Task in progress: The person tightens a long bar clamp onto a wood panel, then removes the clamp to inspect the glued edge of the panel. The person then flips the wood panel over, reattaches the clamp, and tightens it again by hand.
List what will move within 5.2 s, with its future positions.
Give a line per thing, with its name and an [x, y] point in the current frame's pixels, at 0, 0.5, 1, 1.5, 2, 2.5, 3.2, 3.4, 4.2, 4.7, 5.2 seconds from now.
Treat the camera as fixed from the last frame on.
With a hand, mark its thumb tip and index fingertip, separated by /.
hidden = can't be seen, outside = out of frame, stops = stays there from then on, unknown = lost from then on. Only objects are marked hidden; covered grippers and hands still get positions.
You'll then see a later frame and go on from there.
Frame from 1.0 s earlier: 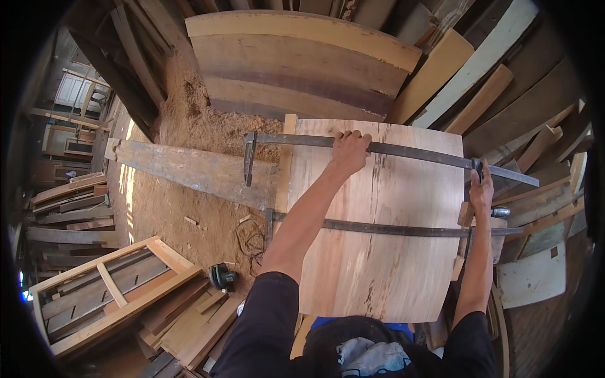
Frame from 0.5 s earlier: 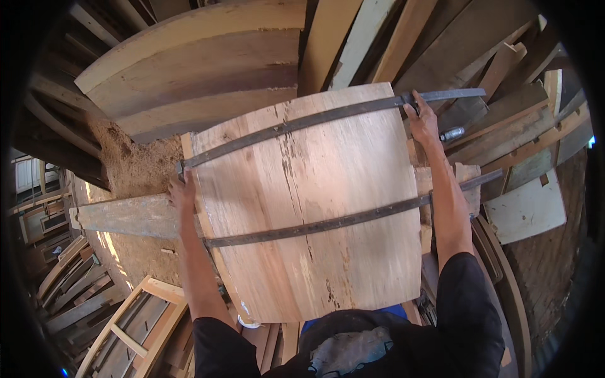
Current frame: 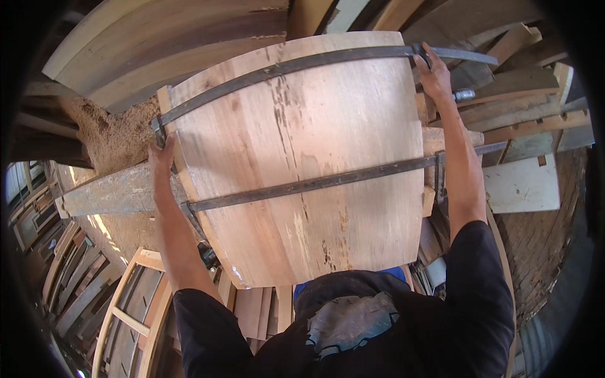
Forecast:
long metal bar clamp: [301, 63] [306, 63] [317, 61] [324, 66] [350, 56] [310, 69] [299, 66] [301, 64] [315, 68] [314, 70] [323, 66]
left hand: [168, 138]/[159, 144] [174, 119]/[166, 128] [171, 122]/[165, 134] [277, 80]/[260, 55] [339, 69]/[325, 58] [159, 117]/[142, 129] [166, 127]/[172, 128] [171, 125]/[172, 134] [169, 131]/[167, 135] [170, 128]/[170, 139] [168, 127]/[167, 141]
right hand: [414, 56]/[422, 44] [421, 62]/[430, 54] [425, 61]/[432, 51] [425, 63]/[433, 54] [444, 59]/[450, 47] [434, 71]/[439, 64] [442, 68]/[447, 64] [440, 67]/[447, 64] [431, 67]/[434, 63] [418, 65]/[425, 62] [474, 105]/[487, 108]

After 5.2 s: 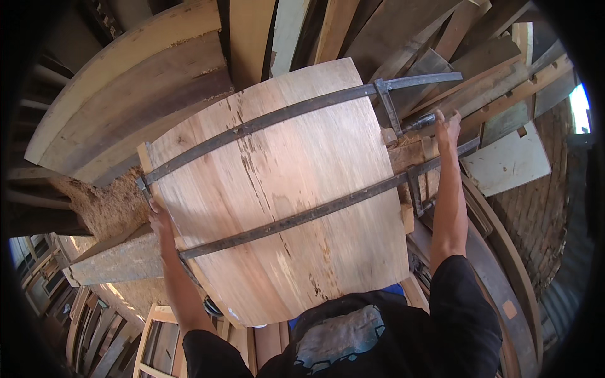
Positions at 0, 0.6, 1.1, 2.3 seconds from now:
right hand: [435, 107]/[450, 104] [427, 103]/[425, 99] [427, 106]/[422, 102] [367, 85]/[374, 69]

